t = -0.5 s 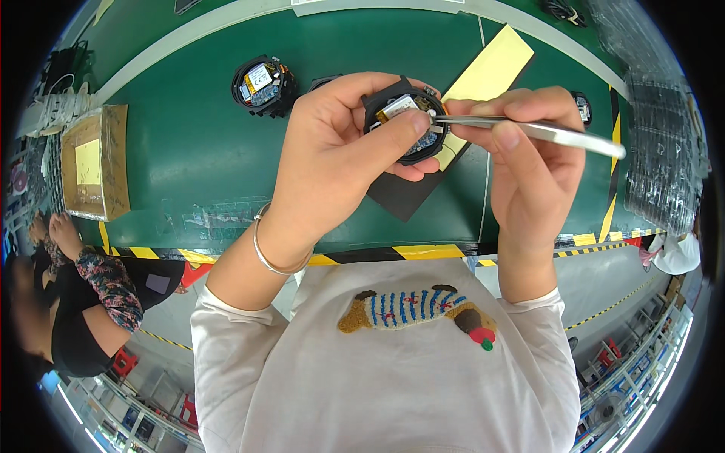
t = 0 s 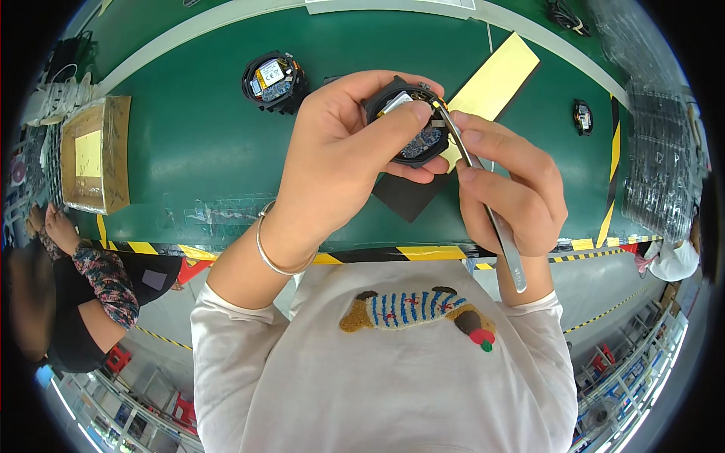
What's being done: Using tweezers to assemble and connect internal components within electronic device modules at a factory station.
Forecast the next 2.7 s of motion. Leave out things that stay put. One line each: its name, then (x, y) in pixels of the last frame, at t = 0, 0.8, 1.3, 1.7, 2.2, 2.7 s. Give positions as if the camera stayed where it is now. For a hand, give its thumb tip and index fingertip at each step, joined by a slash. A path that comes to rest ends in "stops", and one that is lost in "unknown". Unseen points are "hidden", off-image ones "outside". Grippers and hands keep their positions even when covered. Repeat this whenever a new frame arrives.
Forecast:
round black watch module with exposed battery and circuit board: (408, 122) (416, 132) (397, 116) (381, 105) (393, 103) (374, 83)
metal tweezers: (484, 195) (486, 197) (486, 210) (568, 175) (622, 165) (596, 116)
left hand: (421, 101)/(438, 93) (434, 122)/(451, 96) (420, 102)/(431, 82) (406, 91)/(417, 74) (400, 86)/(422, 65) (358, 64)/(392, 50)
right hand: (449, 167)/(469, 170) (455, 166)/(480, 183) (454, 179)/(479, 192) (550, 139)/(567, 144) (615, 141)/(616, 125) (568, 114)/(593, 107)

